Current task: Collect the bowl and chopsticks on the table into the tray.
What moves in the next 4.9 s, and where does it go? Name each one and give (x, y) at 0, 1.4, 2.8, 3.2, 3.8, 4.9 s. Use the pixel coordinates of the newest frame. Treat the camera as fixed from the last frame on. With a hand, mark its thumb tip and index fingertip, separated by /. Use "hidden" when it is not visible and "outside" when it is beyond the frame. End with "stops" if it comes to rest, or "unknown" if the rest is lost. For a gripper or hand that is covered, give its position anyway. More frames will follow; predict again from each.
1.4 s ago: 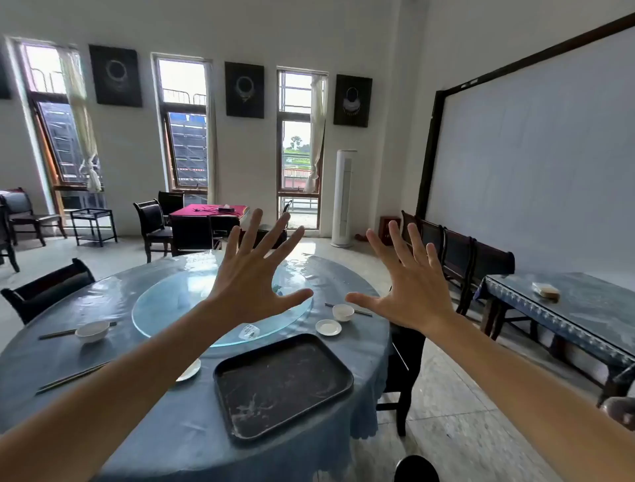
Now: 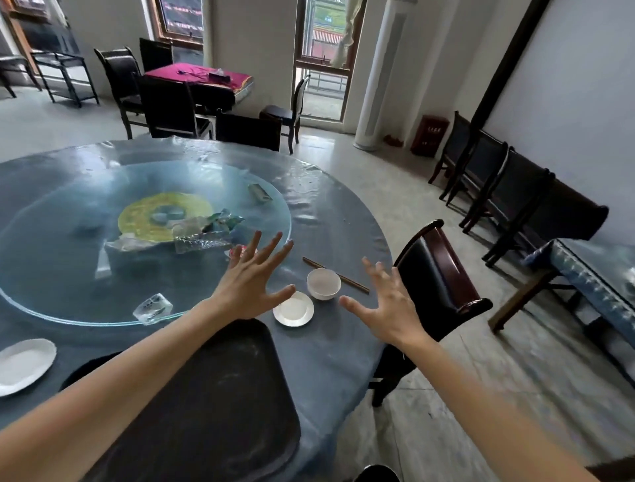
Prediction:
small white bowl: (323, 284) (324, 282) (338, 284) (346, 280) (354, 285) (338, 278)
pair of wooden chopsticks: (336, 275) (337, 265) (320, 260) (317, 272) (322, 279) (300, 279)
left hand: (294, 287)/(290, 237) (327, 267)/(331, 268) (316, 259)/(304, 258) (316, 272)/(306, 266) (320, 276)/(314, 274) (295, 280)/(297, 273)
right hand: (340, 298)/(366, 256) (331, 293)/(334, 285) (346, 296)/(346, 287) (354, 293)/(355, 286) (361, 299)/(361, 293) (348, 292)/(346, 285)

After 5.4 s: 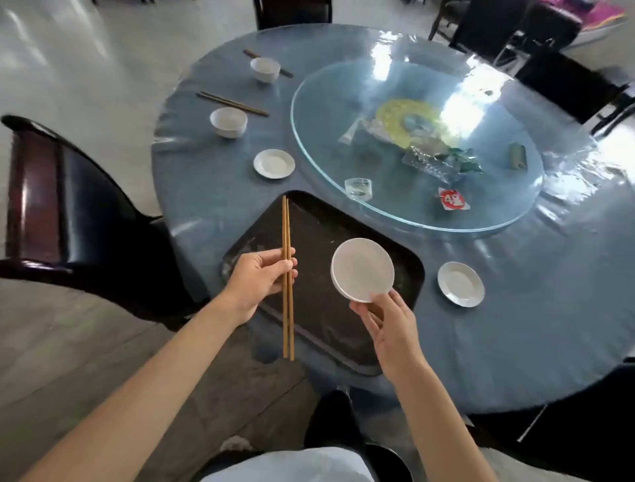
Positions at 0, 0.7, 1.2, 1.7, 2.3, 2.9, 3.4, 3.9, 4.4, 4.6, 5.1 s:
small white bowl: (362, 270) (146, 254) (62, 182) (37, 103) (124, 79) (217, 98) (230, 118) (230, 122) (231, 122) (231, 122) (225, 107)
pair of wooden chopsticks: (288, 277) (47, 266) outside outside (102, 48) (213, 79) (237, 102) (242, 107) (242, 105) (240, 102) (225, 77)
pair of wooden chopsticks: (233, 103) (233, 103) (233, 103) (233, 103) (233, 103) (233, 103) (238, 107) (243, 113) (242, 110) (241, 107) (226, 82)
left hand: (289, 265)/(296, 255) (47, 245)/(57, 234) outside outside (109, 46)/(117, 46) (217, 78)/(224, 81) (239, 101)/(244, 105) (235, 104)/(238, 106) (234, 100)/(240, 105) (233, 97)/(235, 103) (226, 79)/(225, 79)
right hand: (370, 295)/(372, 280) (152, 278)/(159, 265) (59, 206)/(68, 193) (22, 118)/(38, 116) (108, 86)/(123, 87) (199, 99)/(216, 107) (216, 118)/(230, 127) (219, 123)/(231, 131) (220, 121)/(231, 132) (218, 120)/(231, 133) (212, 106)/(227, 117)

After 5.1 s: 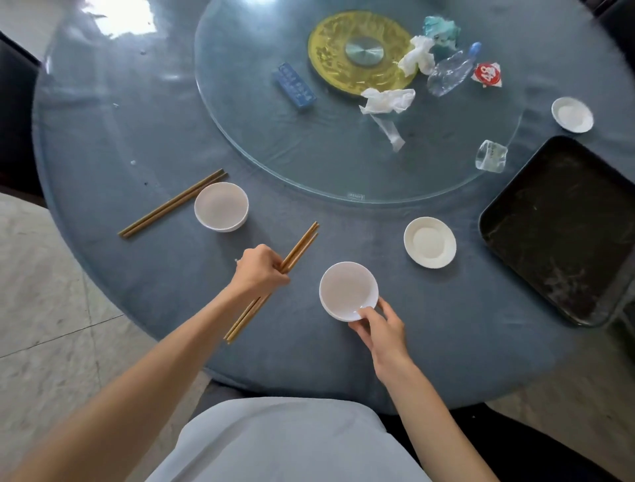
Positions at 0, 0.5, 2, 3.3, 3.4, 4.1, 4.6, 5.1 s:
small white bowl: (348, 291) (256, 238) (215, 194) (226, 210) (229, 215) (268, 328) outside outside
small white bowl: hidden hidden (231, 211) (240, 223) (243, 228) (280, 326) outside outside
small white bowl: (221, 207) (221, 207) (222, 213) (231, 221) (234, 226) (269, 328) outside outside
pair of wooden chopsticks: (273, 282) (163, 232) (158, 213) (170, 222) (170, 223) (215, 297) outside outside
pair of wooden chopsticks: (274, 283) (165, 235) hidden hidden hidden hidden hidden hidden
pair of wooden chopsticks: (173, 204) (173, 204) (162, 216) hidden hidden hidden hidden hidden
left hand: (281, 281)/(276, 282) (178, 227)/(177, 227) (163, 222)/(150, 210) (177, 222)/(179, 224) (179, 221)/(182, 224) (222, 297)/(231, 302) outside outside
right hand: (360, 311)/(369, 291) (273, 260)/(288, 240) (219, 205)/(245, 206) (228, 232)/(246, 220) (230, 237)/(248, 225) (258, 354)/(287, 339) outside outside

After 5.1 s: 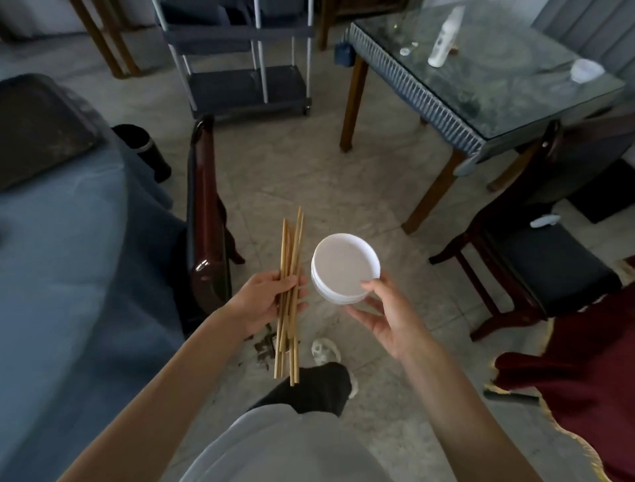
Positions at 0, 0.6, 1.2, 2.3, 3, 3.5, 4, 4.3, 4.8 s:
small white bowl: (346, 266) (379, 152) (299, 83) (25, 104) outside outside stops
small white bowl: (343, 272) (375, 164) (300, 97) (37, 115) outside outside outside hidden hidden
small white bowl: (341, 276) (374, 168) (301, 100) (42, 117) outside outside outside hidden hidden
pair of wooden chopsticks: (289, 296) (335, 178) (279, 103) (65, 118) outside outside outside outside outside
left hand: (294, 282)/(305, 283) (338, 170)/(344, 171) (277, 96)/(278, 100) (58, 122)/(54, 124) outside outside outside outside outside
right hand: (359, 284)/(360, 265) (392, 159)/(389, 153) (313, 82)/(306, 81) (41, 91)/(26, 99) outside outside outside outside outside

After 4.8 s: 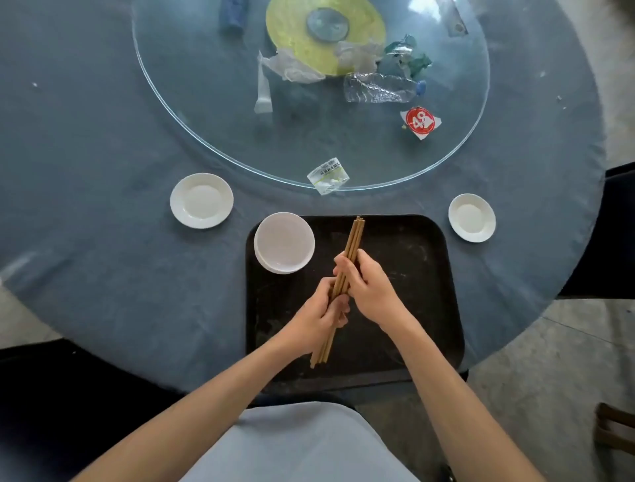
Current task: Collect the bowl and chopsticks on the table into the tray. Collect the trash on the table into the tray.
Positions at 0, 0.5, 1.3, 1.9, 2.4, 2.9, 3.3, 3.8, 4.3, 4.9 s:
pair of wooden chopsticks: (338, 291) (325, 299) (323, 304) stops
small white plate: (201, 201) (201, 201) (201, 201) (201, 201) (201, 201) (204, 199) (253, 150) (440, 165) (478, 219) (477, 216)
left hand: (347, 296)/(352, 292) (328, 295)/(324, 286) (319, 306)/(312, 285) (302, 297)/(297, 283) (164, 223)/(151, 213) (177, 220)/(174, 201) (220, 167)/(219, 141) (413, 165)/(413, 148) (452, 216)/(454, 205) (453, 208)/(452, 202)
right hand: (339, 258)/(334, 263) (321, 263)/(322, 271) (335, 290)/(335, 273) (347, 257)/(345, 244) (252, 180)/(246, 174) (242, 202)/(239, 200) (289, 159)/(287, 150) (462, 178)/(468, 169) (496, 236)/(501, 225) (496, 233)/(497, 224)

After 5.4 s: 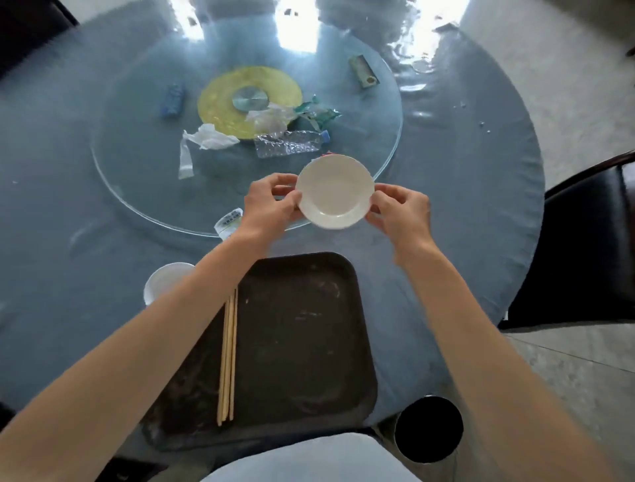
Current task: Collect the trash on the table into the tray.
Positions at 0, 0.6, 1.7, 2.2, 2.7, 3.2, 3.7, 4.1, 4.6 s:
small white plate: (335, 191) (162, 367) (187, 394) stops
small white plate: (335, 193) (159, 372) (176, 401) hidden hidden hidden hidden hidden hidden
small clear plastic container: (229, 223) (229, 223) (229, 223) (229, 223) (231, 220) (199, 154) (210, 150) (192, 146) (245, 275)
crumpled white tissue: (211, 138) (211, 138) (211, 138) (211, 138) (211, 138) (212, 139) (219, 144) (212, 140) (262, 260)
crumpled white tissue: (271, 119) (271, 119) (271, 119) (271, 119) (271, 119) (268, 118) (269, 124) (266, 123) (300, 260)
left hand: (299, 193)/(298, 182) (121, 381)/(117, 371) (109, 364)/(123, 358) (234, 229)/(226, 195) (235, 235)/(246, 216) (210, 160)/(210, 139) (216, 153)/(212, 150) (206, 144)/(205, 145) (258, 278)/(257, 267)
right hand: (373, 197)/(368, 189) (201, 357)/(195, 347) (221, 362)/(216, 361) (297, 203)/(308, 190) (274, 154)/(274, 144) (261, 126)/(265, 108) (271, 126)/(272, 123) (269, 128)/(271, 120) (298, 263)/(299, 251)

